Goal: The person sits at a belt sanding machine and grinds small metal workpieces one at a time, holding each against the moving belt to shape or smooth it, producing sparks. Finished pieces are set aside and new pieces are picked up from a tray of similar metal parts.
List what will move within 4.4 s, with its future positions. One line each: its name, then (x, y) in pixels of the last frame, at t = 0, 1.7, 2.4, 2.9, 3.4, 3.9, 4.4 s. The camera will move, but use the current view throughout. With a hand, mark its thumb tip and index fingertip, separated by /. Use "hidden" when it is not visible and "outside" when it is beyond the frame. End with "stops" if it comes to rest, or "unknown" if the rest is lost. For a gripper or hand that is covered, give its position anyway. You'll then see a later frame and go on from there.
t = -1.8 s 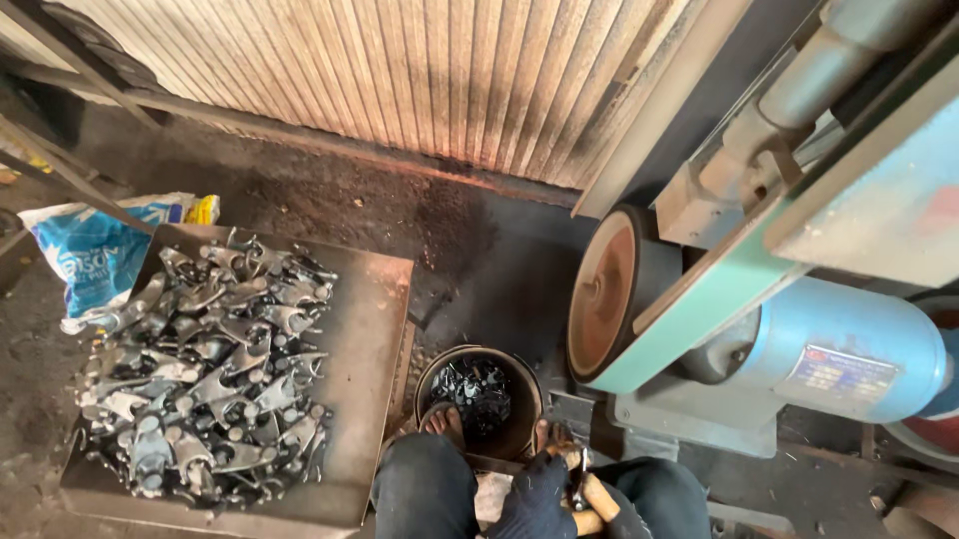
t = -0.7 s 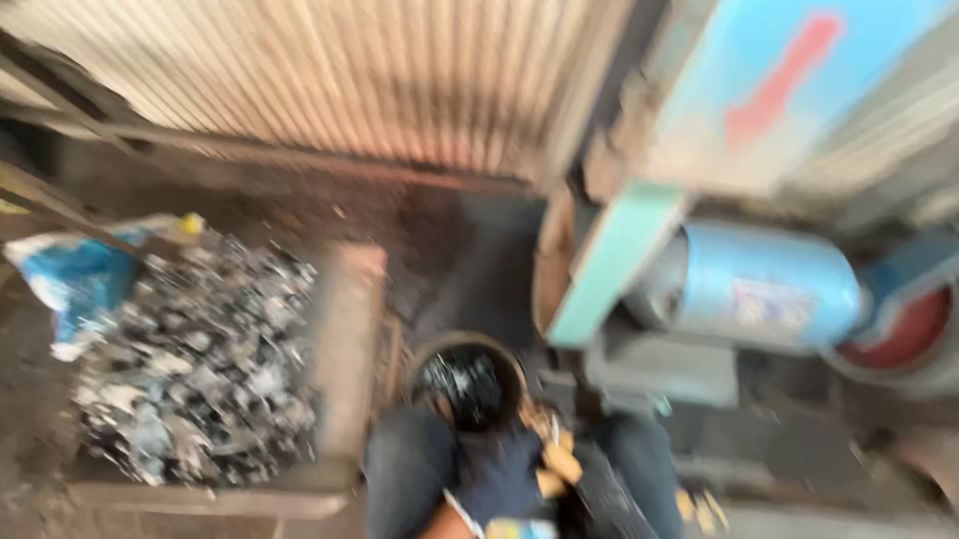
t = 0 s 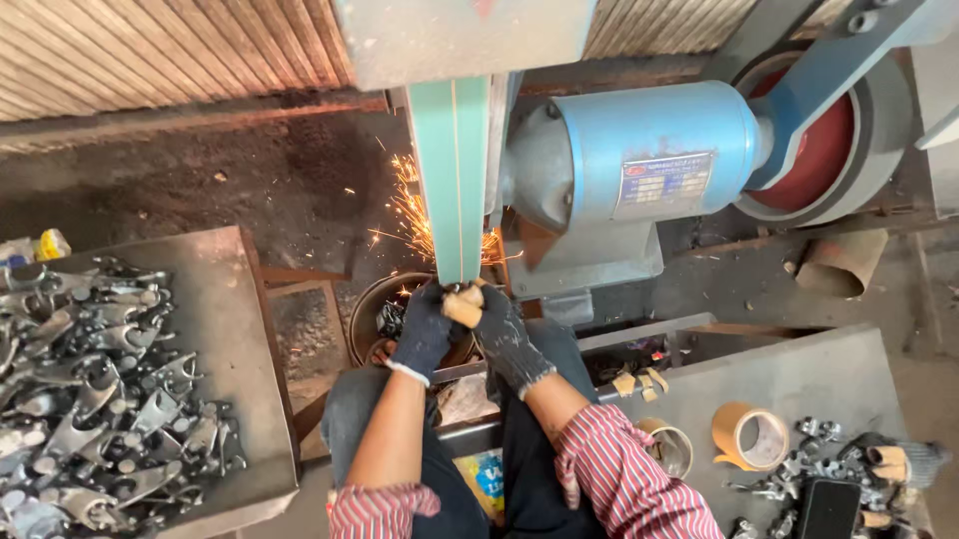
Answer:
forked metal workpiece: (458, 289) (491, 261) hidden hidden hidden hidden hidden
forked metal workpiece: hidden hidden hidden (397, 363) (451, 279) (485, 271) (492, 270)
left hand: (466, 296)/(473, 293) (507, 277)/(505, 267) (188, 365)/(191, 344) (391, 387)/(377, 382) (455, 301)/(449, 292) (472, 281)/(469, 273) (488, 279)/(485, 272)
right hand: (456, 308)/(455, 295) (508, 258)/(493, 259) (437, 433)/(423, 405) (433, 368)/(426, 347) (449, 301)/(440, 289) (488, 278)/(482, 274) (503, 276)/(496, 269)

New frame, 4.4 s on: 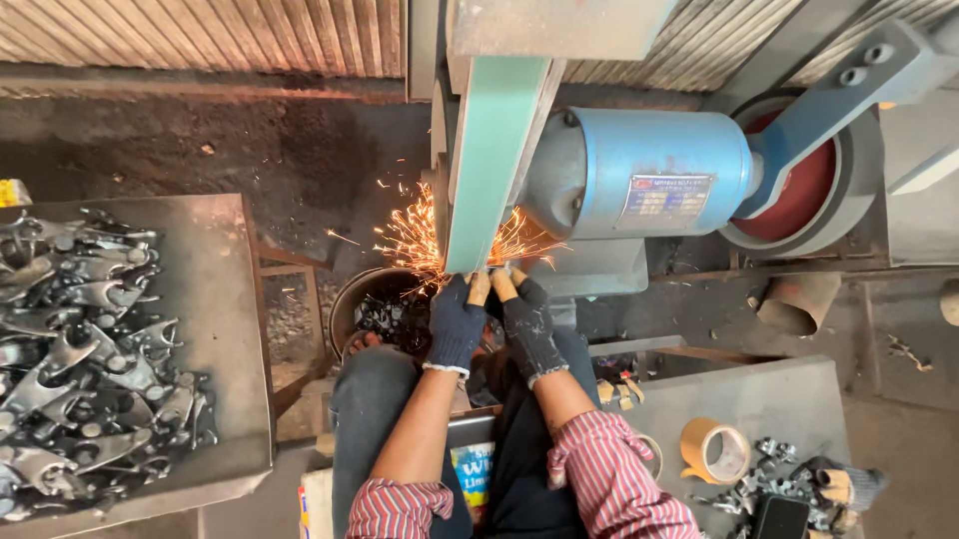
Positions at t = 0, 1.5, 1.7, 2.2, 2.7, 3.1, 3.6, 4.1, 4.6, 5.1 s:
forked metal workpiece: (487, 269) (471, 278) (464, 272) (471, 270) (494, 269) (466, 326) (460, 285) (466, 315) (472, 358) (455, 286)
left hand: (483, 277)/(480, 271) (462, 294)/(469, 288) (456, 288)/(468, 278) (467, 274)/(465, 270) (490, 274)/(487, 272) (471, 356)/(464, 316) (456, 279)/(472, 277) (473, 346)/(470, 298) (492, 398)/(478, 335) (454, 296)/(461, 284)
right hand: (498, 276)/(490, 269) (468, 286)/(469, 278) (459, 279)/(458, 279) (481, 272)/(471, 267) (505, 273)/(493, 272) (460, 347)/(467, 337) (440, 302)/(440, 285) (458, 341)/(462, 292) (482, 379)/(467, 362) (447, 304)/(446, 291)

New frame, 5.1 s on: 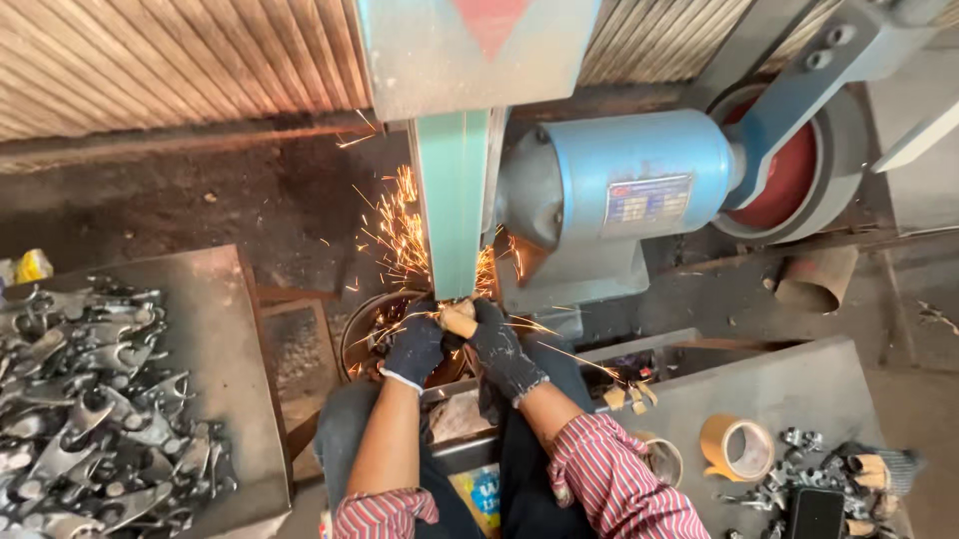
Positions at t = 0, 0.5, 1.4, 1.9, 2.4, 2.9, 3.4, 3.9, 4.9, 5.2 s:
forked metal workpiece: (454, 305) (466, 331) (486, 295) (454, 314) hidden hidden hidden hidden hidden hidden
forked metal workpiece: hidden hidden hidden hidden hidden (436, 355) (448, 299) stops
left hand: (455, 315)/(460, 303) (465, 359)/(473, 320) (486, 317)/(479, 301) (353, 333)/(351, 324) (205, 366)/(197, 355) (444, 367)/(439, 357) (441, 308)/(443, 304) (453, 297)/(449, 295) (460, 317)/(452, 297) (462, 310)/(445, 312)
right hand: (448, 325)/(446, 312) (456, 352)/(448, 314) (500, 305)/(493, 293) (487, 321)/(480, 305) (423, 413)/(417, 375) (462, 351)/(447, 340) (457, 301)/(451, 294) (469, 293)/(463, 288) (456, 302)/(458, 301) (463, 293)/(447, 298)

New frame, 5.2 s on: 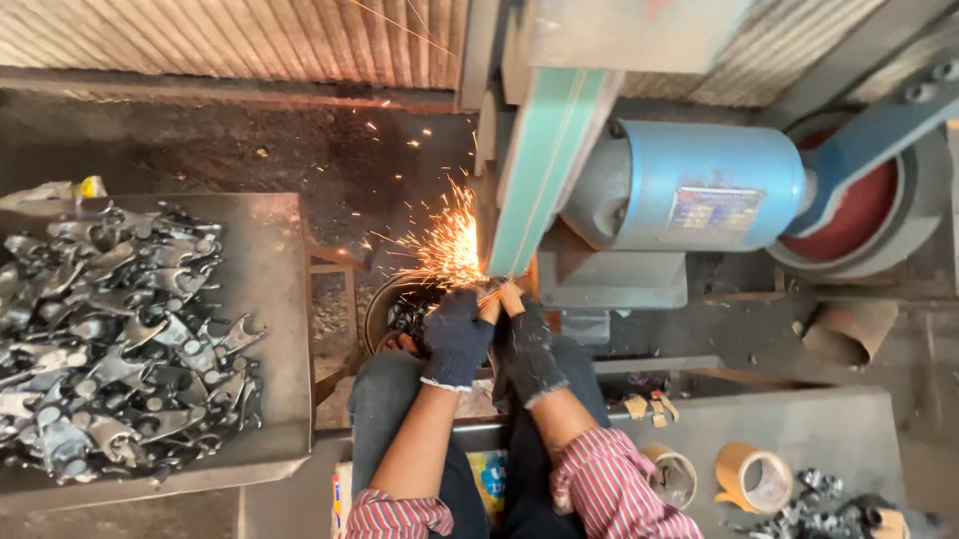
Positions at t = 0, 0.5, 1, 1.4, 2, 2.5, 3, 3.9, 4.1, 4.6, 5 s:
forked metal workpiece: (493, 284) (505, 277) (504, 280) (518, 279) (506, 308) (502, 292) (494, 296) (502, 291) (495, 291) (498, 293) (500, 298)
left hand: (498, 297)/(481, 297) (496, 297)/(514, 296) (497, 282)/(494, 277) (513, 283)/(508, 279) (508, 332)/(502, 315) (501, 300)/(513, 289) (498, 310)/(504, 292) (506, 301)/(515, 285) (497, 288)/(509, 281) (495, 295)/(503, 293) (505, 321)/(499, 296)
right hand: (504, 280)/(487, 282) (499, 288)/(503, 282) (512, 282)/(503, 280) (530, 281)/(519, 273) (509, 326)/(506, 314) (490, 321)/(484, 291) (484, 322)/(489, 291) (497, 332)/(490, 298) (474, 308)/(480, 302) (484, 322)/(492, 301) (508, 304)/(501, 300)

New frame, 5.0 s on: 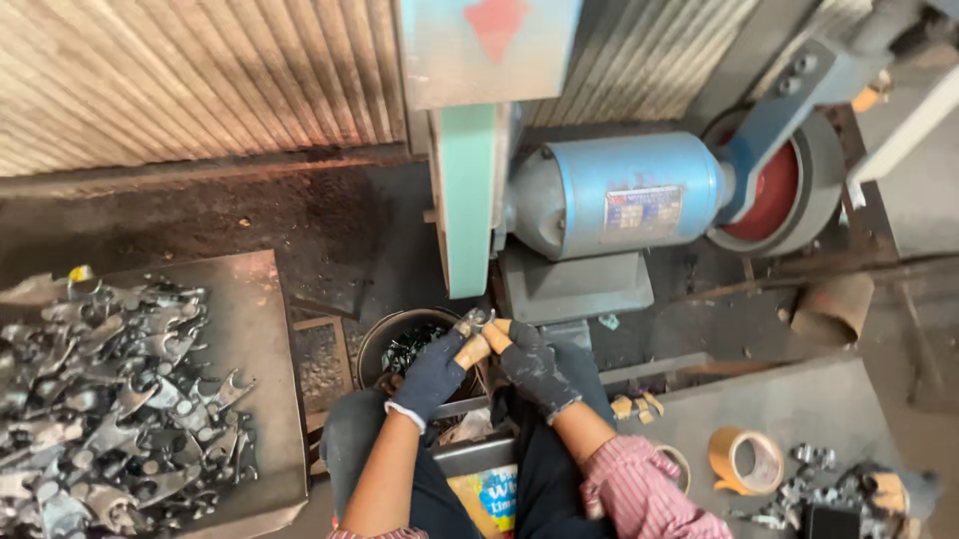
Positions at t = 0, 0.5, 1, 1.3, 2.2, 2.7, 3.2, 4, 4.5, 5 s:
forked metal workpiece: (475, 322) (489, 307) (493, 301) hidden hidden hidden hidden hidden hidden hidden
forked metal workpiece: (229, 394) (229, 394) (229, 394) (276, 387) (413, 366) (463, 304) (492, 298) (488, 332) (472, 316) (467, 307)
left hand: (482, 343)/(475, 320) (487, 315)/(483, 310) (477, 327)/(465, 310) (242, 369)/(233, 352) (411, 375)/(404, 364) (464, 317)/(460, 312) (487, 306)/(480, 301) (486, 352)/(477, 331) (472, 340)/(465, 322) (472, 321)/(470, 309)
right hand: (483, 326)/(477, 324) (501, 308)/(493, 309) (500, 312)/(503, 292) (455, 390)/(459, 366) (444, 372)/(433, 358) (461, 304)/(449, 305) (498, 300)/(490, 299) (493, 336)/(505, 307) (479, 320)/(468, 320) (468, 310)/(473, 309)

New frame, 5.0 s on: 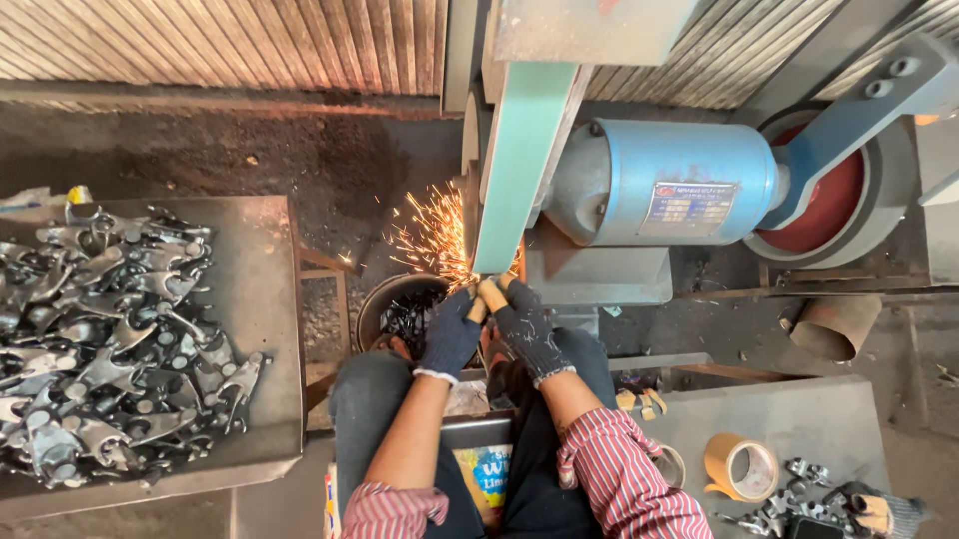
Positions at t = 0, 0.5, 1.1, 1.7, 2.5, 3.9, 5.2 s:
forked metal workpiece: (484, 281) (476, 284) (487, 280) (502, 276) (492, 327) (476, 328) (492, 320)
left hand: (486, 295)/(484, 283) (477, 294)/(462, 294) (476, 290)/(483, 282) (497, 280)/(494, 279) (498, 355)/(491, 315) (503, 373)/(483, 315) (496, 352)/(500, 314)
right hand: (484, 284)/(488, 283) (491, 280)/(473, 277) (482, 285)/(481, 285) (512, 278)/(499, 272) (486, 343)/(489, 341) (487, 354)/(472, 339) (494, 333)/(479, 309)

